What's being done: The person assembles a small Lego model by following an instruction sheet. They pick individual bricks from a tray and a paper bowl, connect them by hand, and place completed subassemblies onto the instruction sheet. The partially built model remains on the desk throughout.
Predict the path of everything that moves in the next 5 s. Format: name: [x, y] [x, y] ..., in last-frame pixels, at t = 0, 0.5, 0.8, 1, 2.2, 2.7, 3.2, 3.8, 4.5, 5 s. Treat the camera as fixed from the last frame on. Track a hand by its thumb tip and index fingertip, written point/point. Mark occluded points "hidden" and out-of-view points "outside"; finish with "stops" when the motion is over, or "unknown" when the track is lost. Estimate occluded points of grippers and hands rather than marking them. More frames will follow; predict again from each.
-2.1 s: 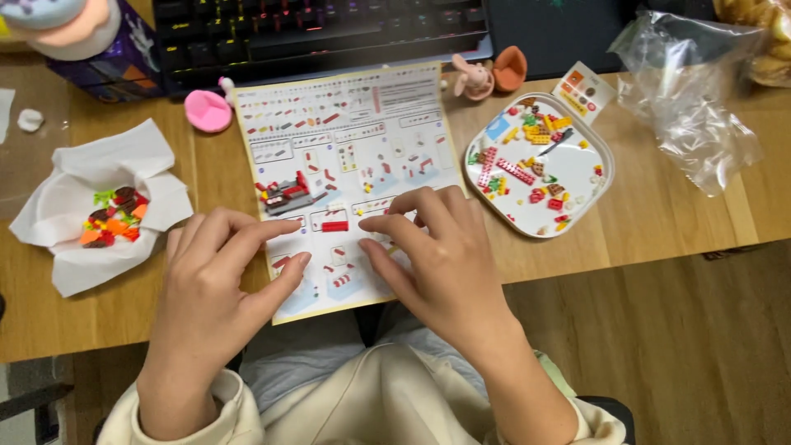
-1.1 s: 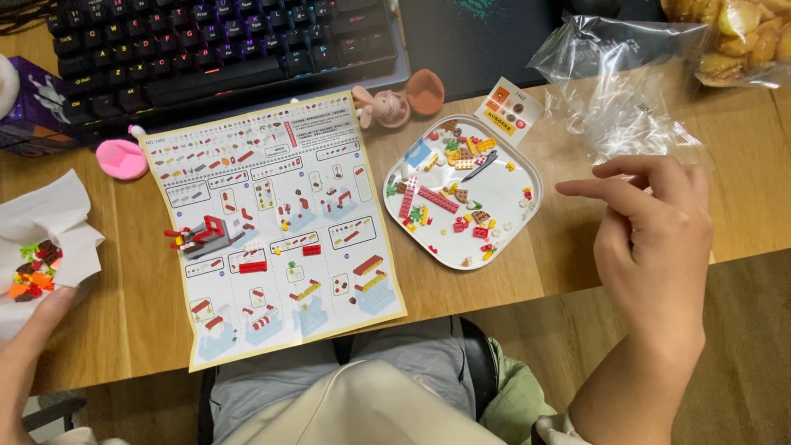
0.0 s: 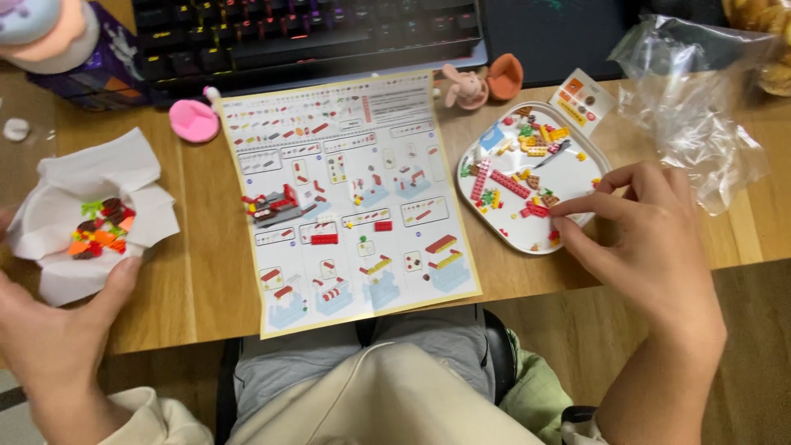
paper-lined bowl of bricks: [94, 220] [94, 220] [94, 220] [94, 220] [94, 220] [98, 227] [131, 262] [209, 302] [187, 321] [195, 312]
left hand: [128, 256]/[18, 217] [45, 286]/outside [36, 307]/outside [88, 312]/[78, 289] [75, 268]/outside [181, 258]/[33, 197] [214, 296]/[72, 228] [281, 333]/[168, 265] [239, 387]/[180, 267] [238, 373]/[196, 258]

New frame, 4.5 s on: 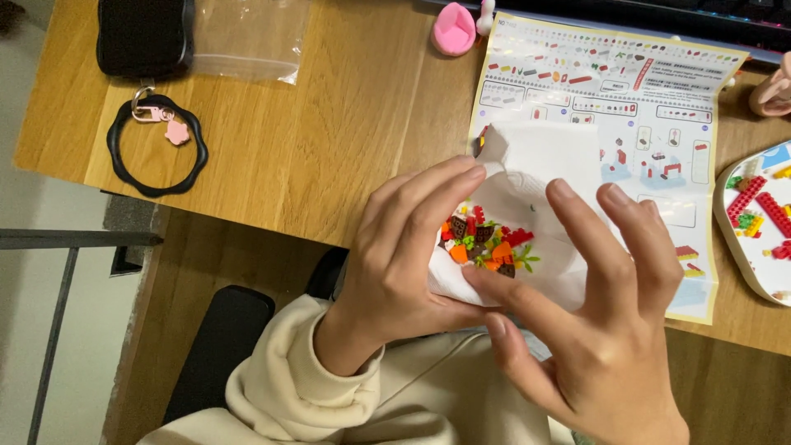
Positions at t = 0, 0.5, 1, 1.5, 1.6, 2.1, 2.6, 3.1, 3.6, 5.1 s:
paper-lined bowl of bricks: [497, 230] [498, 224] [493, 222] [491, 222] [494, 222] [493, 227] [497, 223] [488, 200] [384, 47] [429, 132]
left hand: [516, 313]/[476, 176] [515, 299]/[484, 173] [517, 276]/[481, 169] [517, 296]/[478, 170] [517, 290]/[479, 169] [514, 288]/[483, 176] [518, 286]/[484, 170] [514, 262]/[476, 136] [406, 88]/outside [329, 124]/[304, 92]
right hand: [502, 307]/[475, 264] [492, 283]/[480, 227] [509, 269]/[498, 209] [531, 277]/[500, 228] [532, 288]/[489, 261] [556, 287]/[509, 230] [546, 276]/[491, 255] [557, 229]/[492, 165] [777, 34]/[763, 36] outside

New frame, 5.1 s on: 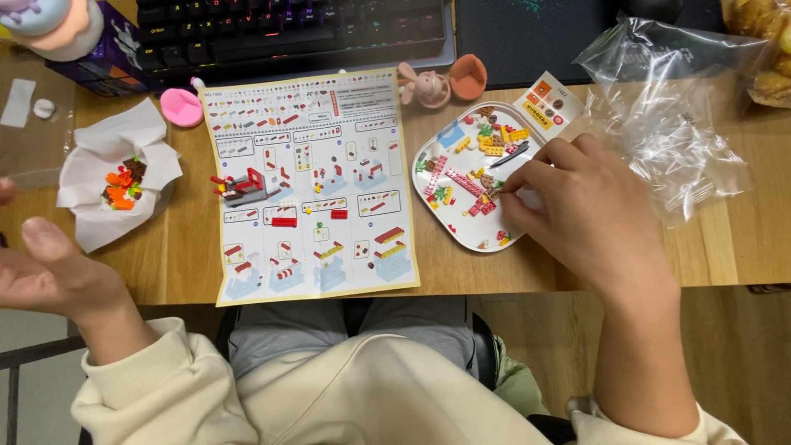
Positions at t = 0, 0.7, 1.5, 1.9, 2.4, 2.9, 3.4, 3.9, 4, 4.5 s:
tiny green piece: [319, 226] [319, 226] [319, 226] [319, 226] [319, 226] [319, 226] [342, 242] [360, 254] [363, 254] [332, 276]
tiny white piece: hidden [364, 241] [356, 245] [358, 242] [381, 233] [366, 247] [383, 240] [411, 248] [406, 250] [363, 259]
left hand: [28, 221]/[12, 201] [134, 271]/[153, 259] [199, 268]/[208, 266] [285, 315]/[264, 277] [289, 320]/[267, 279] [300, 311]/[284, 275] [302, 253]/[311, 245] [366, 245]/[361, 245] [369, 245]/[363, 247] [339, 271]/[343, 260]
right hand: [511, 200]/[522, 196] [373, 247]/[385, 245] [366, 249]/[382, 251] [367, 241]/[391, 249] [388, 233]/[394, 234] [370, 246]/[379, 243] [391, 241]/[397, 235] [417, 249]/[425, 247] [414, 252]/[420, 248] [373, 256]/[377, 254]

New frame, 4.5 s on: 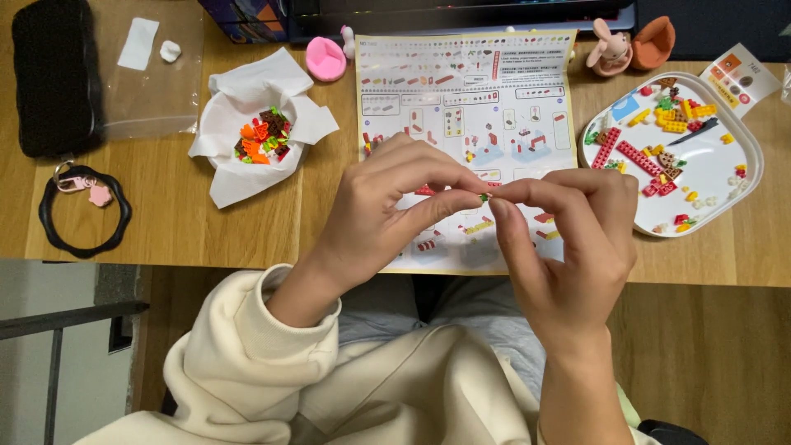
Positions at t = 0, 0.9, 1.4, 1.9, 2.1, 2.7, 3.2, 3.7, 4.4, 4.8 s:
tiny green piece: [484, 198] [474, 187] [472, 189] [481, 191] [478, 192] [471, 197] [477, 180] [479, 179] [476, 179] [472, 184]
tiny white piece: [491, 195] [479, 185] hidden hidden hidden [479, 192] [482, 176] [485, 175] [480, 174] hidden
left hand: [475, 201]/[477, 192] [464, 193]/[462, 185] [462, 196]/[463, 183] [468, 199]/[474, 181] [465, 196]/[470, 182] [461, 201]/[466, 189] [468, 190]/[471, 174] [468, 190]/[471, 173] [467, 188]/[468, 176] [464, 193]/[463, 182]
right hand: [503, 192]/[507, 191] [490, 182]/[498, 179] [485, 188]/[493, 181] [490, 189]/[493, 188] [489, 191]/[484, 194] [491, 189]/[495, 187] [491, 174]/[498, 177] [495, 173]/[499, 173] [491, 173]/[496, 170] [490, 179]/[493, 173]

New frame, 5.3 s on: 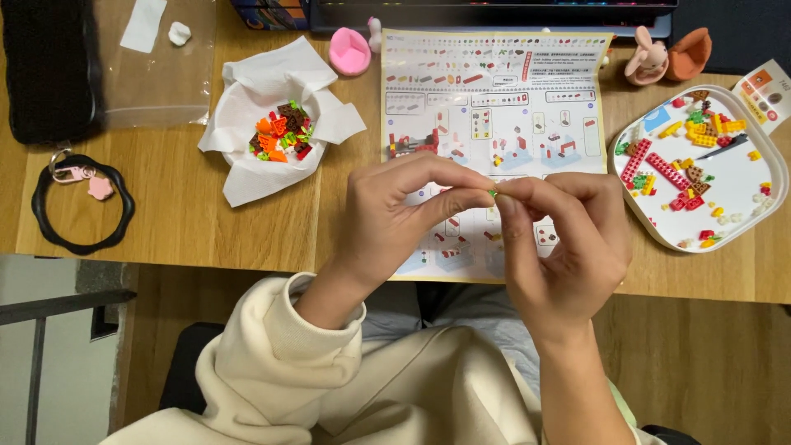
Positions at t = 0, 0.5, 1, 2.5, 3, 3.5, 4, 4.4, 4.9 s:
tiny green piece: [493, 193] [490, 195] [507, 173] [472, 180] stops
tiny yellow piece: [497, 161] [497, 161] [497, 161] [497, 161] [497, 161] [497, 161] [497, 161] [497, 161] [525, 159]
left hand: [484, 199]/[483, 189] [475, 196]/[481, 183] [406, 183]/[418, 151] [372, 169]/[362, 96] [388, 162]/[383, 89] [384, 164]/[383, 99] [362, 171]/[367, 109] [385, 186]/[405, 153] [416, 181]/[438, 174]
right hand: [510, 189]/[509, 182] [491, 190]/[505, 179] [526, 162]/[526, 164] [506, 158]/[509, 128] [515, 159]/[510, 143] [523, 160]/[510, 147] [548, 149]/[531, 131] [508, 155]/[490, 147] [531, 155]/[539, 146]

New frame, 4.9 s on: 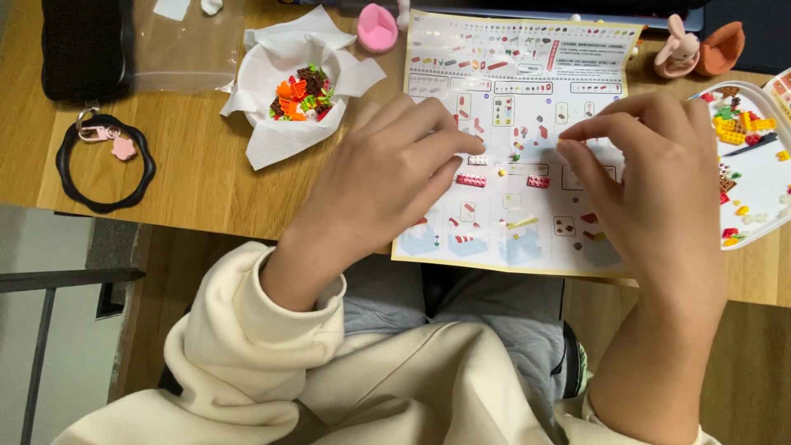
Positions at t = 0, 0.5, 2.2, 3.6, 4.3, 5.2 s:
long red plate: [471, 180] [474, 178] [457, 185] [425, 156] [452, 169] [465, 177]
tiny yellow piece: [559, 143] [609, 147] [707, 163] [483, 167] [466, 173] [477, 179]
left hand: [451, 158]/[474, 151] [455, 178]/[455, 174] [445, 193]/[461, 175] [423, 170]/[428, 149] [447, 182]/[455, 165] [455, 187]/[463, 177]
right hand: [563, 143]/[571, 134] [622, 148]/[617, 140] [683, 171]/[692, 165] [489, 165]/[496, 162] [473, 171]/[479, 160] [480, 181]/[493, 172]

